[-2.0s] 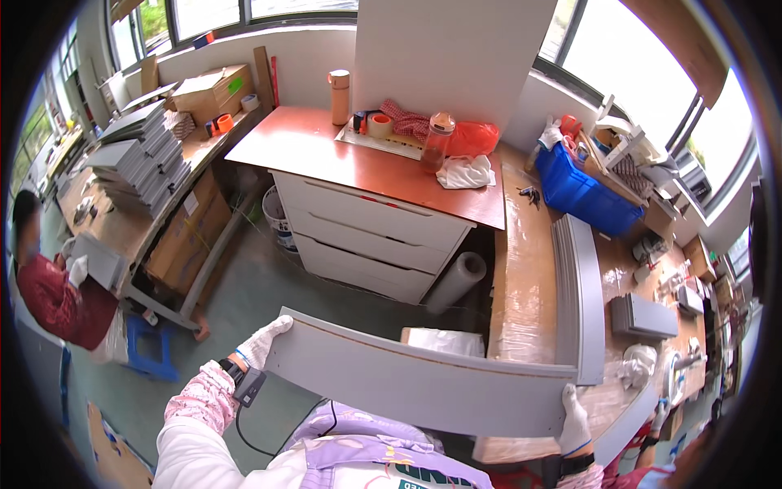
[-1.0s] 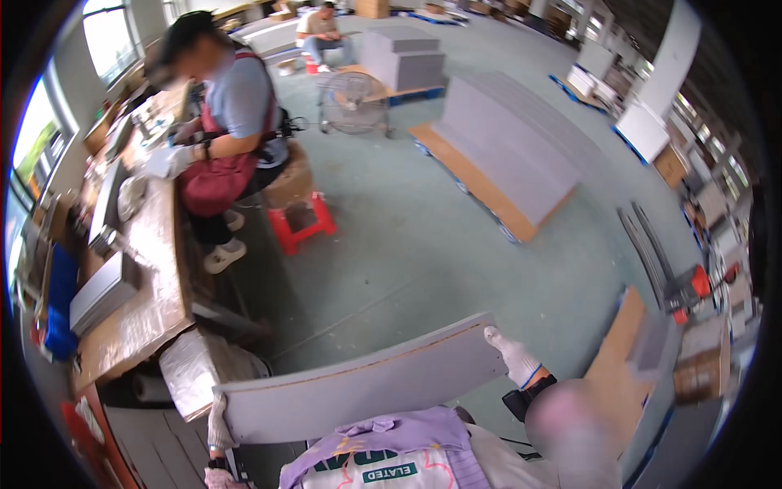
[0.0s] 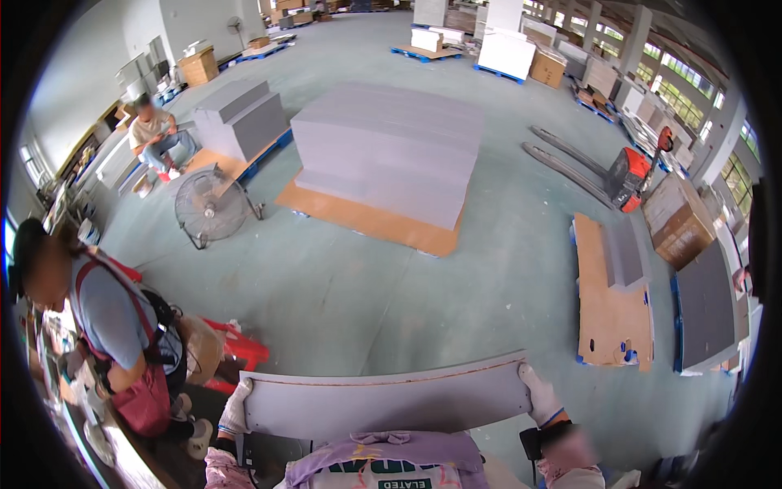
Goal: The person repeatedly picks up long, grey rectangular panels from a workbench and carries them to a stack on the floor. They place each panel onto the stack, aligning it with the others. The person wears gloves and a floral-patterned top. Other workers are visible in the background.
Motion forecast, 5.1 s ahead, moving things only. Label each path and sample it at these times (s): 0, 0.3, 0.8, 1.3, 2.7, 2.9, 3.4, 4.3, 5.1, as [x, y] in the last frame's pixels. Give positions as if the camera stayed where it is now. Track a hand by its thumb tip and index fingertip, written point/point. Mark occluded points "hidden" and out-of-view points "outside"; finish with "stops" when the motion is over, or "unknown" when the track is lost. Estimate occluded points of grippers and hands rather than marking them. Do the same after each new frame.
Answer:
long grey grooved panels: [389, 402] [396, 345] [410, 265] [387, 197] [415, 187] [416, 188] [416, 195] [416, 193] [417, 189]
left hand: [246, 381]/[262, 380] [265, 312]/[277, 317] [289, 237]/[298, 246] [307, 164]/[315, 178] [360, 165]/[360, 173] [359, 166]/[359, 173] [358, 171]/[363, 189] [356, 169]/[356, 176] [359, 161]/[357, 172]
right hand: [525, 367]/[513, 368] [524, 329]/[513, 336] [520, 251]/[510, 268] [485, 203]/[480, 221] [470, 194]/[471, 205] [476, 196]/[477, 206] [475, 210]/[461, 218] [471, 203]/[473, 208] [466, 184]/[462, 196]

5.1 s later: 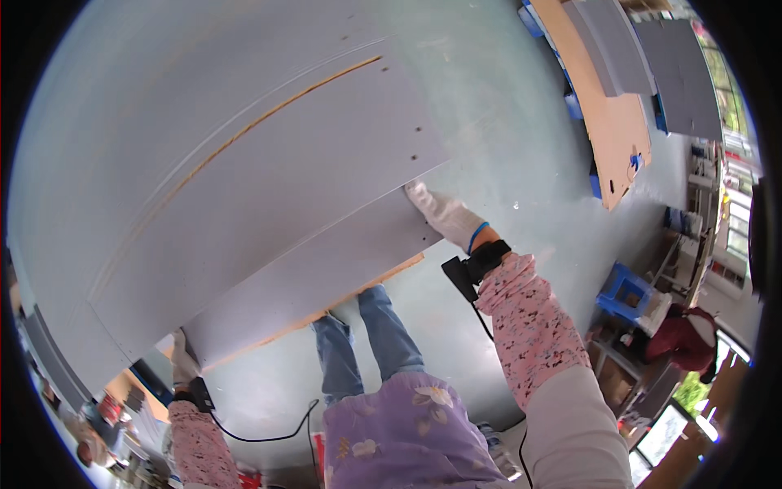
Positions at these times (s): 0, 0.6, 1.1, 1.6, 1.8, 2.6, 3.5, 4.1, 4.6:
long grey grooved panels: [305, 276] [285, 264] [305, 284] [309, 280] [309, 283] [220, 327] [203, 355] [214, 470] hidden
left hand: [174, 327]/[189, 319] [152, 329]/[167, 326] [162, 330]/[179, 325] [177, 326]/[189, 319] [188, 328]/[196, 321] [206, 342]/[215, 323] [216, 335]/[242, 316] [222, 481]/[197, 458] unknown
right hand: [412, 187]/[405, 189] [404, 208]/[406, 201] [414, 206]/[412, 191] [422, 201]/[421, 199] [445, 212]/[433, 200] [473, 181]/[448, 178] [417, 192]/[394, 200] [358, 221]/[383, 242] [292, 436]/[313, 408]

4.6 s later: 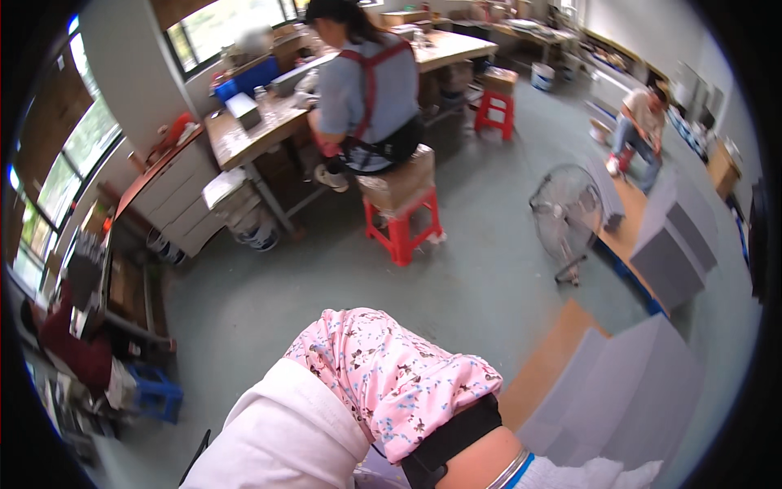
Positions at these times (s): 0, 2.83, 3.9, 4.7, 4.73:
left hand: outside [146, 199]/[149, 198] [149, 125]/[135, 129] [202, 135]/[204, 137] [206, 134]/[209, 135]
right hand: [521, 425]/[500, 431] [263, 194]/[261, 206] [261, 149]/[259, 158] [276, 120]/[279, 121] [276, 120]/[278, 121]

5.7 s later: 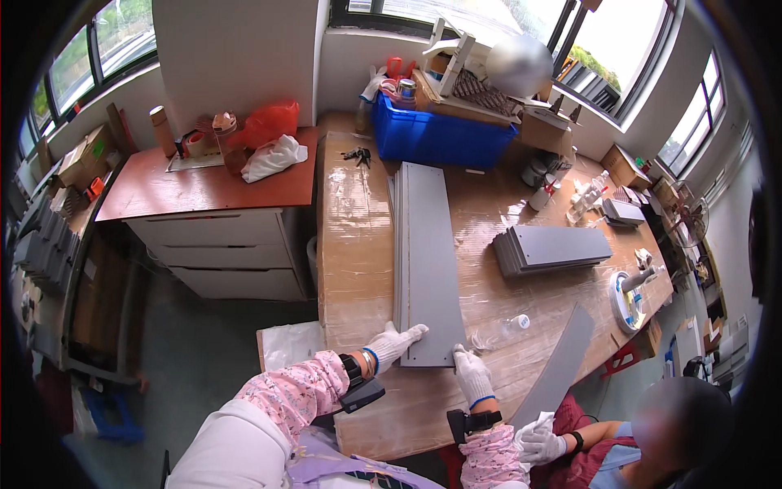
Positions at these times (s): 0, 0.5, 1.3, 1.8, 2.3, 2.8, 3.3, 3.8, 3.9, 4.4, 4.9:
long grey grooved panels: [430, 263] [392, 305] [320, 348] [281, 378] [279, 370] [285, 368] [291, 435] outside outside outside outside
left hand: [425, 328]/[398, 330] [345, 377]/[347, 358] [220, 370]/[236, 368] [175, 369]/[187, 369] [186, 351]/[197, 354] unknown
right hand: [454, 347]/[452, 354] [404, 341]/[392, 342] [343, 358]/[339, 356] [285, 409]/[284, 420] [375, 340]/[391, 345] [377, 334]/[383, 343] [400, 459]/[401, 452] outside outside outside outside

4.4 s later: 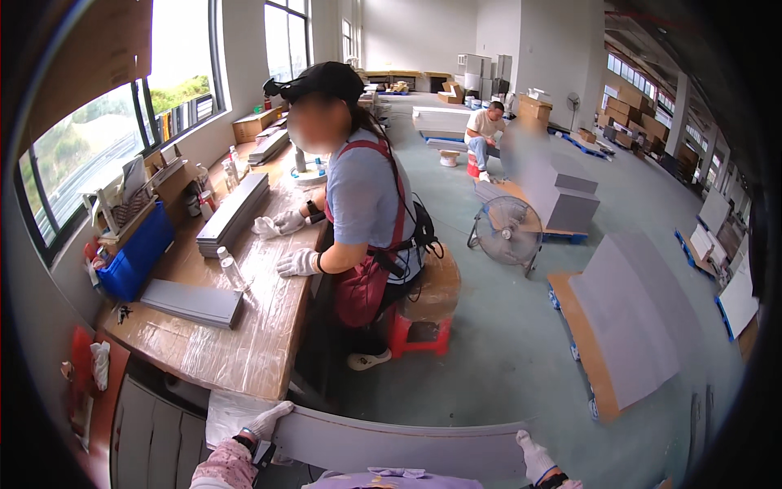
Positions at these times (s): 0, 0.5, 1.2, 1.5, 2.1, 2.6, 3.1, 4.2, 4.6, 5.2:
long grey grooved panels: [397, 449] [383, 462] [411, 479] [465, 485] [542, 468] [588, 415] [623, 372] [625, 363] stops
left hand: [287, 406]/[294, 412] [278, 417]/[288, 429] [316, 418]/[319, 429] [400, 421]/[394, 432] [536, 389]/[522, 402] [599, 326]/[589, 338] [620, 297]/[613, 309] [629, 302]/[623, 308] [629, 305]/[623, 311] [624, 294]/[616, 298]
right hand: [519, 440]/[515, 440] [522, 459]/[517, 473] outside outside [626, 488]/outside [656, 448]/[635, 465] [679, 392]/[664, 408] [664, 389]/[654, 401] [665, 388]/[656, 398] [661, 407]/[648, 411]

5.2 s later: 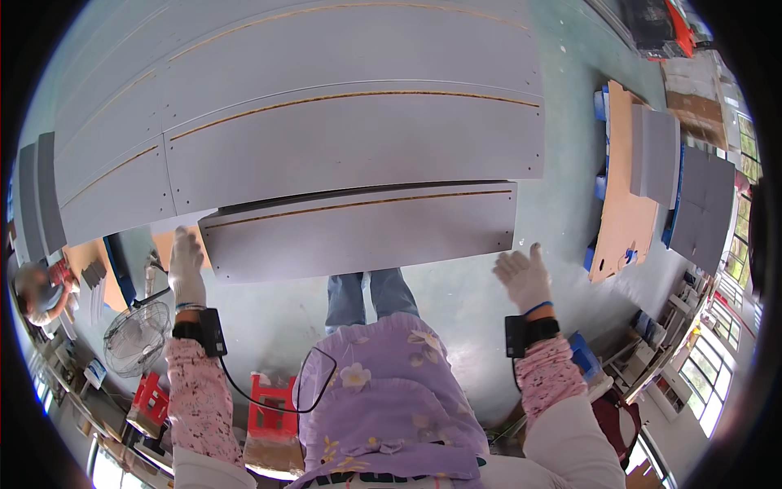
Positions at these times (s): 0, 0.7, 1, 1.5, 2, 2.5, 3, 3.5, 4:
long grey grooved panels: [363, 235] [366, 228] [370, 223] [373, 205] [381, 189] [391, 175] [407, 179] [400, 179] [383, 169]
left hand: [182, 241]/[191, 237] [198, 250]/[223, 246] [225, 231]/[233, 227] [232, 227]/[245, 227] [229, 220]/[247, 212] [236, 223]/[235, 209] [243, 221]/[244, 212] [225, 236]/[234, 231] [238, 235]/[249, 245]
right hand: [540, 244]/[512, 253] [515, 223]/[507, 217] [513, 217]/[515, 192] [531, 186]/[512, 195] [540, 179]/[526, 182] [550, 183]/[540, 197] [558, 184]/[548, 189] [556, 183]/[546, 190] [541, 176]/[530, 185]

